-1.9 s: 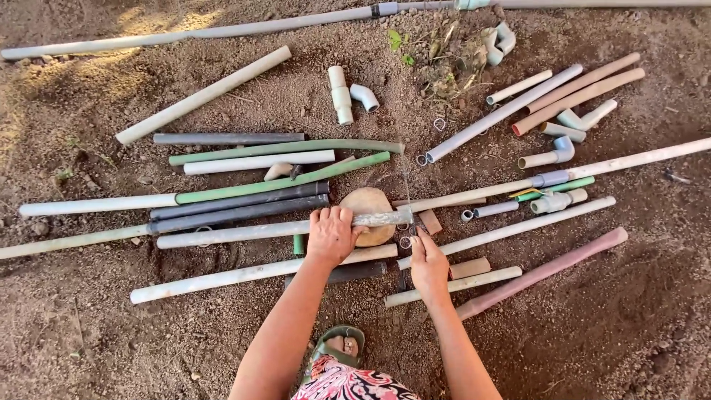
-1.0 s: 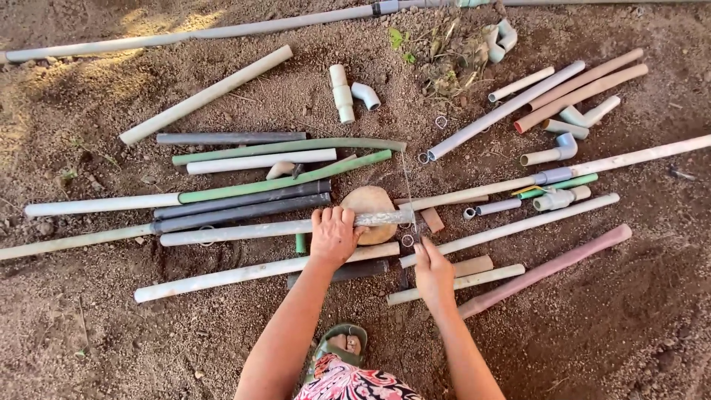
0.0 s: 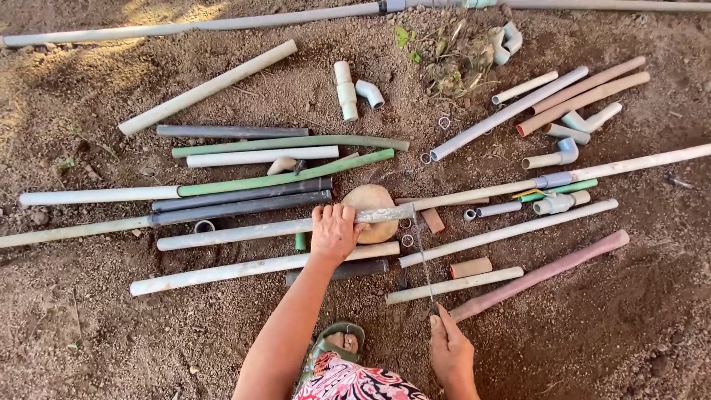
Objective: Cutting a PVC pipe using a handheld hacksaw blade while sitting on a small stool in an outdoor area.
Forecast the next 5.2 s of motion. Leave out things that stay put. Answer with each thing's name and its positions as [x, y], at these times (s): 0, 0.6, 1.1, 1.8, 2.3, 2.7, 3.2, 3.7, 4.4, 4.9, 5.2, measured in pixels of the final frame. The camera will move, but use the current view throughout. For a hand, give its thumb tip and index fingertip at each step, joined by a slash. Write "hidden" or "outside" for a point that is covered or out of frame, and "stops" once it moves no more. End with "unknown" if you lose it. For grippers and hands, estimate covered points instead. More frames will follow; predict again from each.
hacksaw with dark handle: [427, 278] [408, 197] [422, 259] [414, 225] [418, 253] [422, 258] [411, 210] [423, 255] [416, 239] [418, 241] [408, 200]
right hand: [435, 325]/[439, 306] [417, 232]/[416, 229] [430, 309]/[430, 295] [419, 263]/[420, 254] [418, 296]/[424, 287] [423, 299]/[428, 291] [408, 252]/[415, 247] [433, 308]/[437, 285] [423, 287]/[424, 272] [424, 284]/[427, 273] [409, 235]/[414, 225]

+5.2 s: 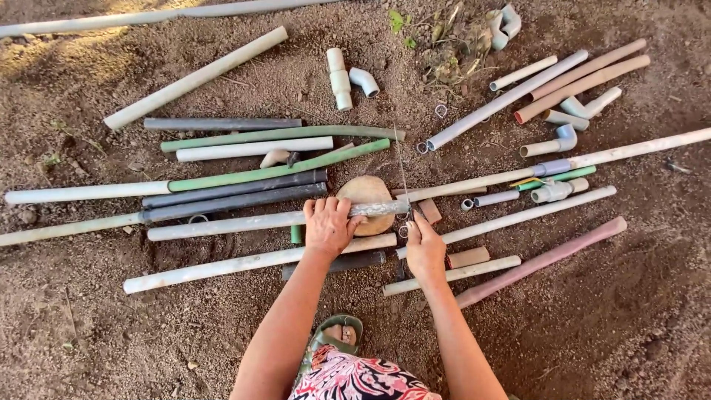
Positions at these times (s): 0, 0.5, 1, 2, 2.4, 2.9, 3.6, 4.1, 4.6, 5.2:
hacksaw with dark handle: [405, 189] [420, 260] [408, 195] [405, 196] [413, 240] [411, 226] [414, 251] [419, 240] [411, 194] [424, 258]
right hand: [407, 224]/[412, 214] [428, 312]/[432, 291] [413, 234]/[417, 221] [410, 234]/[414, 225] [420, 289]/[422, 275] [421, 273]/[424, 257] [417, 293]/[419, 279] [422, 292]/[429, 274] [412, 237]/[416, 226] [424, 309]/[428, 292]

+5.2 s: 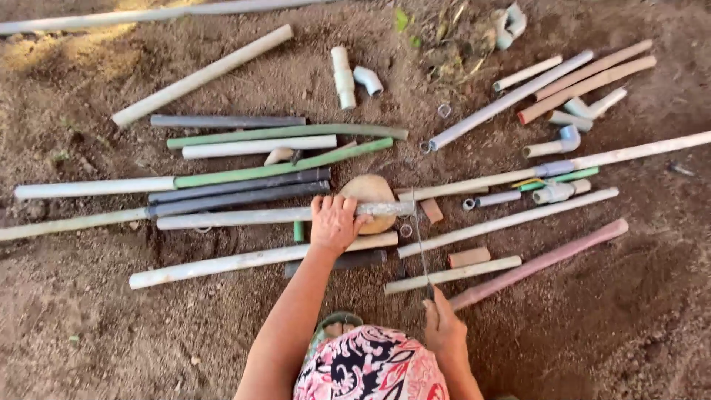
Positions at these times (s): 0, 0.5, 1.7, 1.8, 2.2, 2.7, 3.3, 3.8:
hacksaw with dark handle: [423, 258] [411, 203] [411, 194] [411, 197] [424, 265] [411, 203] [422, 267] [410, 198]
right hand: [423, 308]/[427, 291] [417, 242]/[418, 230] [411, 230]/[419, 221] [412, 232]/[420, 223] [421, 316]/[429, 298] [414, 236]/[412, 235] [427, 318]/[430, 300] [412, 234]/[419, 227]

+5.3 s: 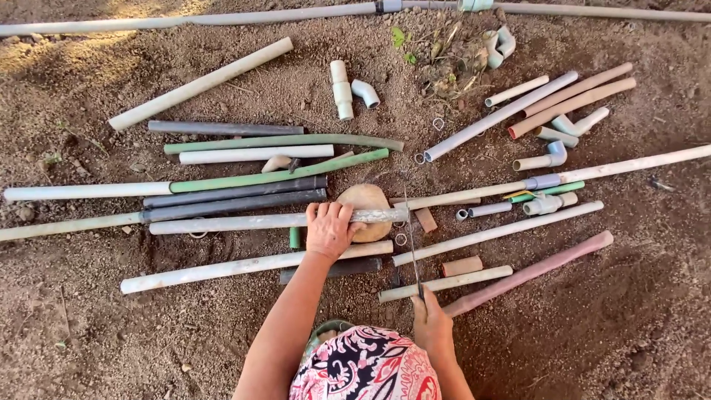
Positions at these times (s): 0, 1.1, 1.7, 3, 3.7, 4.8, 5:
hacksaw with dark handle: [414, 256] [407, 219] [406, 211] [411, 253] [405, 205] [405, 203] [406, 214]
right hand: [416, 295]/[417, 285] [405, 254]/[409, 245] [405, 245]/[411, 239] [414, 293]/[414, 289] [407, 239]/[408, 240] [405, 236]/[410, 233] [405, 251]/[407, 250]

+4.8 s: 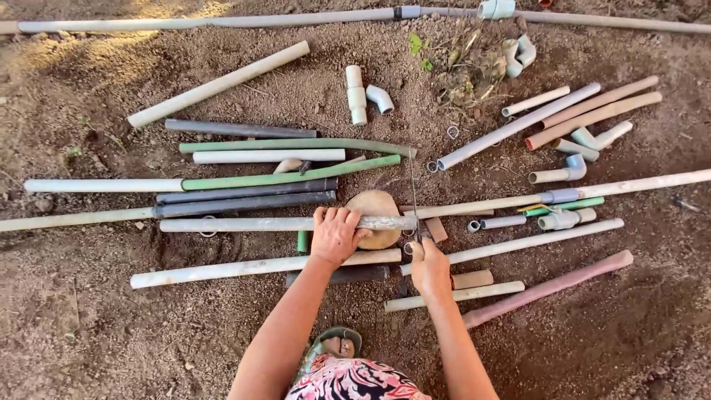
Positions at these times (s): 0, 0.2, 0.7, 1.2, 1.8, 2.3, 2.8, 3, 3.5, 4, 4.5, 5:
hacksaw with dark handle: [417, 211] [418, 222] [425, 275] [416, 214] [423, 275] [420, 243] [424, 271] [428, 282] [416, 217] [413, 212] [421, 279] [415, 227]
right hand: [416, 245]/[420, 242] [416, 261]/[417, 260] [423, 318]/[427, 310] [413, 248]/[421, 243] [426, 325]/[436, 307] [423, 286]/[429, 268] [428, 321]/[433, 299] [435, 335]/[440, 314] [417, 262]/[425, 245] [412, 253]/[418, 242] [423, 332]/[433, 310] [417, 267]/[424, 254]

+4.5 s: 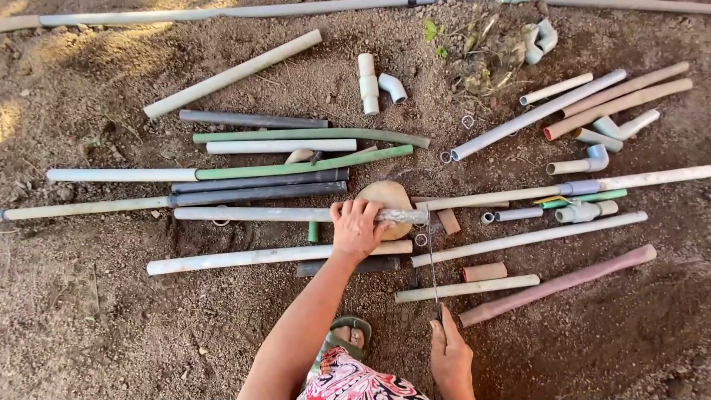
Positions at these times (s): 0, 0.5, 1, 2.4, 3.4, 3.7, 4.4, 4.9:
hacksaw with dark handle: [433, 273] [428, 221] [433, 277] [427, 223] [427, 226] [425, 209] [430, 263] [430, 255]
right hand: [434, 327]/[444, 305] [429, 261]/[436, 248] [439, 322]/[440, 309] [429, 263]/[434, 249] [429, 267]/[433, 256] [426, 245]/[429, 239] [435, 312]/[440, 295] [437, 301]/[443, 282]

